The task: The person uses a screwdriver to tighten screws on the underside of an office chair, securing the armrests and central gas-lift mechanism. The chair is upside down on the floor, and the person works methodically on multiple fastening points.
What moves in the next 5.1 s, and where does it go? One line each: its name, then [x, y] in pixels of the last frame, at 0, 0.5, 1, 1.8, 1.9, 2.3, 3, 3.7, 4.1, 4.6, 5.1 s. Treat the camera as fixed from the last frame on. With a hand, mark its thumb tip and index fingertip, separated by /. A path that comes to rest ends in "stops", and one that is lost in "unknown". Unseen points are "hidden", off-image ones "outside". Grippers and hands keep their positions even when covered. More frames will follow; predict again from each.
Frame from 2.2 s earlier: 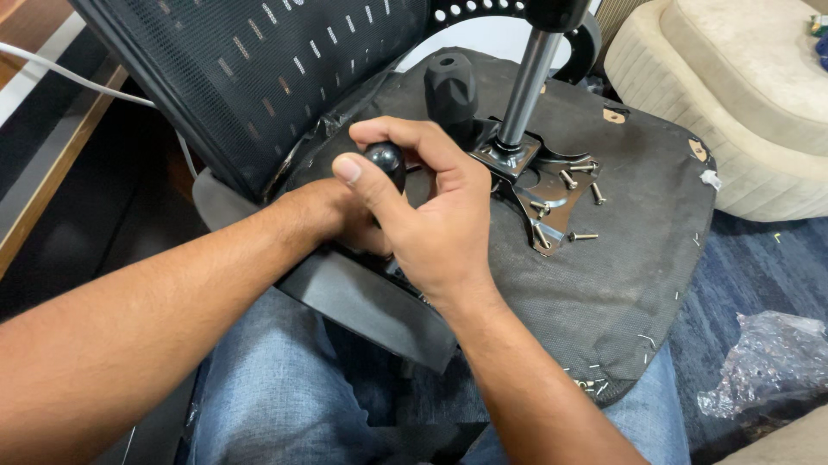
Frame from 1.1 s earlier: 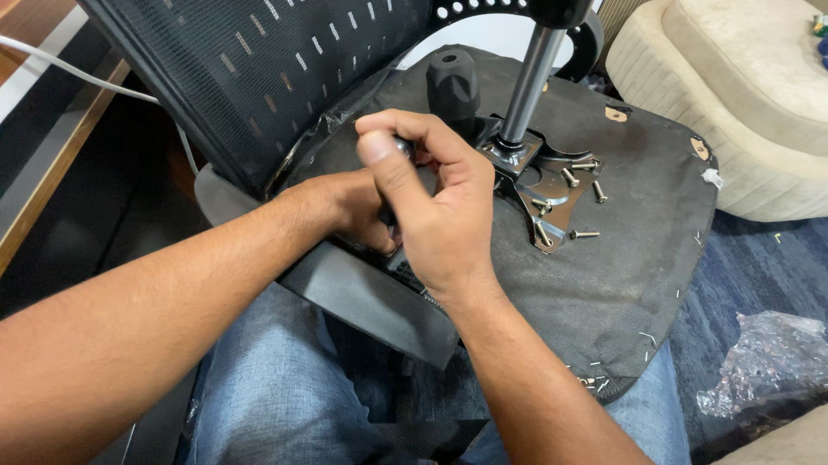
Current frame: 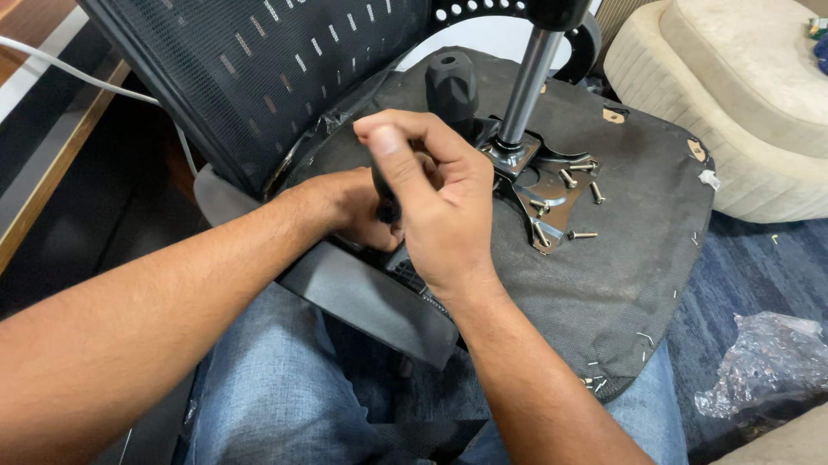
black-handled screwdriver: [386, 189] [384, 180] [392, 177] [385, 165] [386, 165] [396, 167] [402, 183] [403, 183] [395, 183] stops
right hand: [379, 137]/[364, 127] [390, 143]/[368, 126] [390, 135]/[377, 111] [351, 158]/[359, 128] [349, 159]/[357, 126] [366, 151]/[374, 120] [398, 141]/[393, 116] [415, 136]/[394, 121] [403, 136]/[385, 116] [395, 132]/[381, 117] [380, 132]/[380, 106]

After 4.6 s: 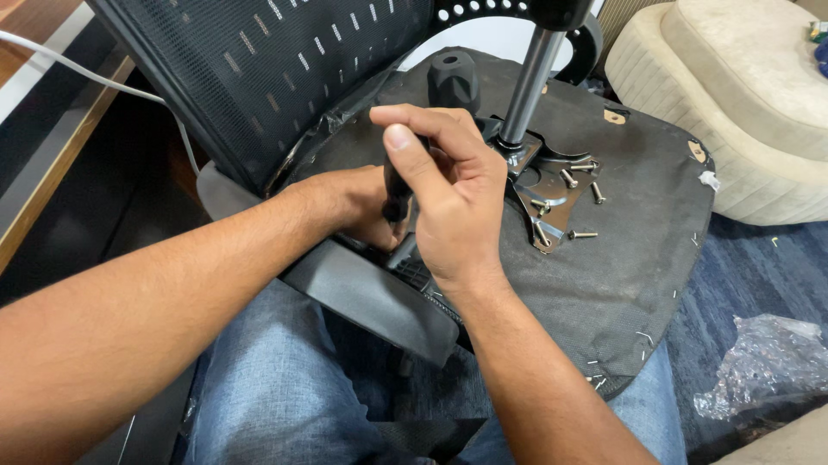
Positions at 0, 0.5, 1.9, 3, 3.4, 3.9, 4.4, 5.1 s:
left hand: [393, 238]/[396, 234] [385, 240]/[390, 228] [402, 233]/[403, 229] [390, 240]/[396, 237] [382, 246]/[389, 244] [375, 265]/[385, 250] [382, 259]/[394, 252] [398, 244]/[397, 247]
right hand: [397, 134]/[383, 119] [382, 133]/[382, 107] [390, 126]/[387, 107] [364, 137]/[365, 121] [398, 127]/[370, 118] [369, 135]/[357, 115] [362, 147]/[363, 135] [363, 149]/[363, 121]

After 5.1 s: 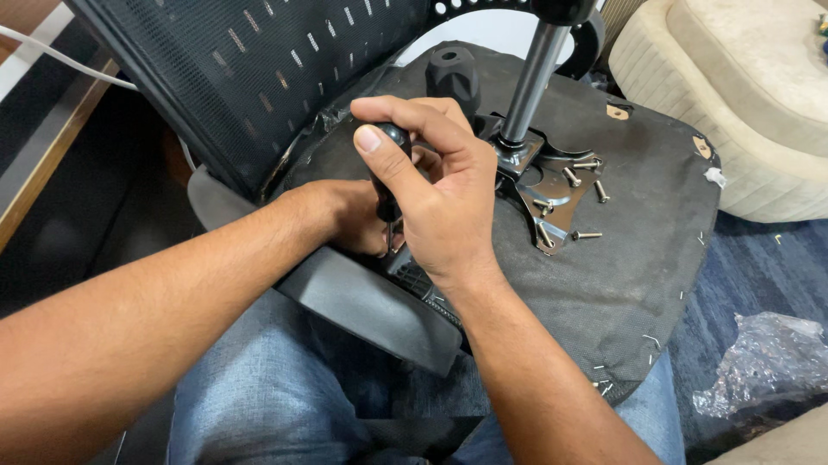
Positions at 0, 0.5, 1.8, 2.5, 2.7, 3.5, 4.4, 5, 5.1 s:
black-handled screwdriver: [387, 187] [388, 186] [390, 169] [382, 178] [389, 170] [383, 190] [387, 188] [401, 185] [400, 183]
left hand: [398, 239]/[397, 242] [384, 239]/[389, 243] [385, 251]/[393, 246] [389, 245]/[389, 245] [388, 244]/[390, 244] [397, 241]/[395, 239] [387, 252]/[392, 247] stops
right hand: [364, 143]/[363, 114] [364, 144]/[366, 110] [354, 132]/[366, 100] [391, 135]/[362, 128] [356, 139]/[354, 131] [361, 137]/[356, 124] [365, 153]/[359, 131] [374, 146]/[380, 117] [373, 149]/[376, 120]

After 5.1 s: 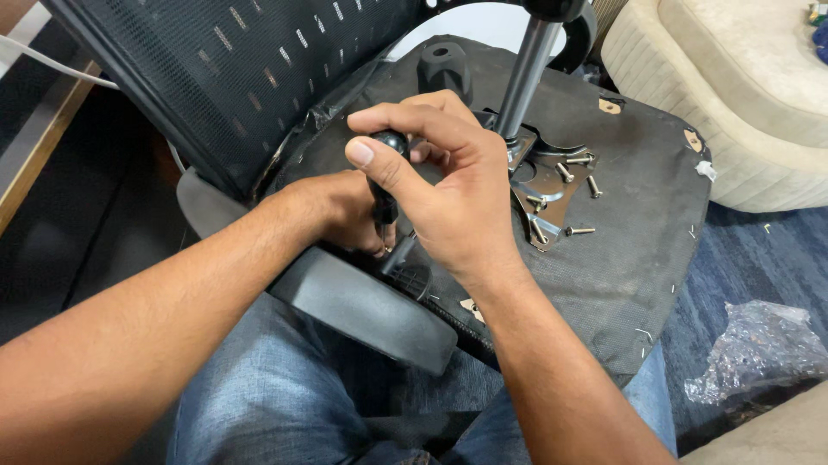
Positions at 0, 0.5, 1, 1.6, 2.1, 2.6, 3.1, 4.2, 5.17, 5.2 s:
black-handled screwdriver: [386, 186] [389, 189] [385, 187] [387, 172] [386, 175] [377, 178] [381, 173] [387, 178] [372, 175] [369, 175]
left hand: [377, 252]/[385, 245] [379, 252]/[390, 244] [383, 248]/[391, 239] [387, 254]/[394, 233] [383, 250]/[399, 225] [382, 257]/[387, 239] [384, 255]/[390, 241] [389, 255]/[382, 244] stops
right hand: [357, 152]/[359, 123] [367, 152]/[372, 126] [369, 144]/[371, 117] [357, 131]/[363, 102] [364, 129]/[363, 103] [388, 114]/[359, 109] [389, 119]/[366, 118] [381, 93]/[377, 145] [375, 107]/[346, 114] [375, 105]/[343, 117]

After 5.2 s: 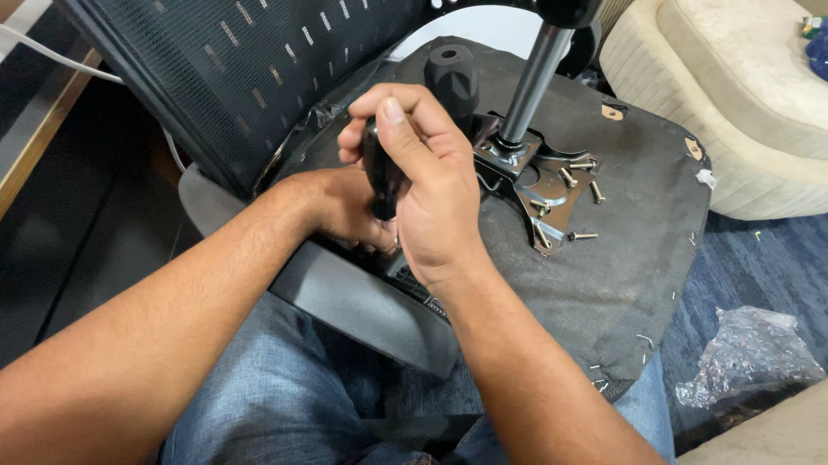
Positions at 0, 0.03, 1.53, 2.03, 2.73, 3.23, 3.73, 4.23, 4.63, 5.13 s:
black-handled screwdriver: [380, 171] [378, 171] [381, 179] [385, 169] [374, 175] [376, 180] [366, 150] [385, 139] [394, 183] [373, 174]
left hand: [388, 248]/[383, 243] [388, 248]/[381, 244] [374, 264]/[376, 245] [373, 262]/[391, 245] [375, 259]/[386, 248] [380, 259]/[392, 247] [399, 245]/[403, 231] [402, 247]/[415, 229] [392, 244]/[403, 223] [385, 247]/[381, 234]
right hand: [386, 102]/[356, 109] [385, 99]/[353, 111] [354, 118]/[352, 110] [348, 129]/[353, 119] [360, 111]/[339, 116] [355, 120]/[344, 110] [322, 140]/[331, 128] [341, 125]/[346, 113] [399, 123]/[384, 124] [374, 118]/[344, 124]

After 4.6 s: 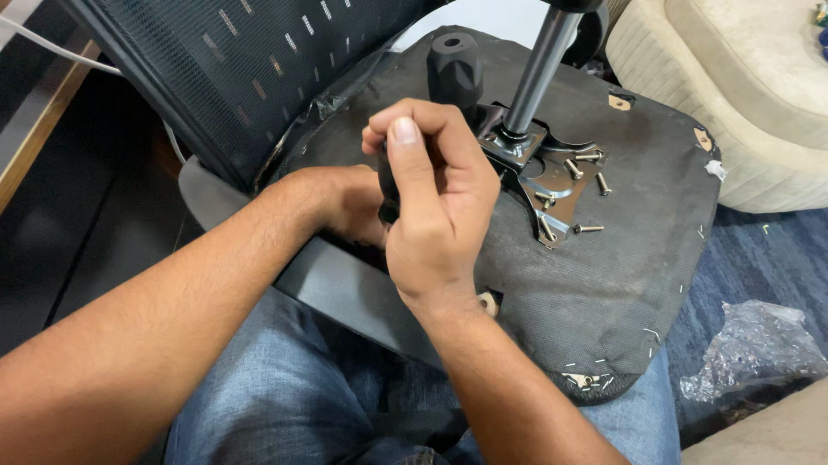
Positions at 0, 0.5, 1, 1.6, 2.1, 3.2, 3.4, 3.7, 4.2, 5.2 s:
black-handled screwdriver: [388, 186] [368, 177] [366, 179] [373, 175] [370, 180] [366, 182] [369, 176] [371, 181] [381, 179] [372, 168]
left hand: [389, 247]/[400, 227] [382, 251]/[378, 237] [384, 254]/[376, 243] [385, 256]/[380, 241] [385, 254]/[380, 243] [383, 255]/[377, 245] [383, 254]/[377, 244] [387, 256]/[380, 244] [384, 253]/[386, 252] [384, 251]/[382, 244]
right hand: [392, 127]/[378, 128] [368, 122]/[338, 128] [356, 117]/[331, 117] [370, 99]/[346, 117] [345, 108]/[332, 113] [335, 123]/[329, 117] [369, 112]/[341, 138] [342, 127]/[337, 117] [357, 110]/[353, 116] [375, 97]/[336, 113]

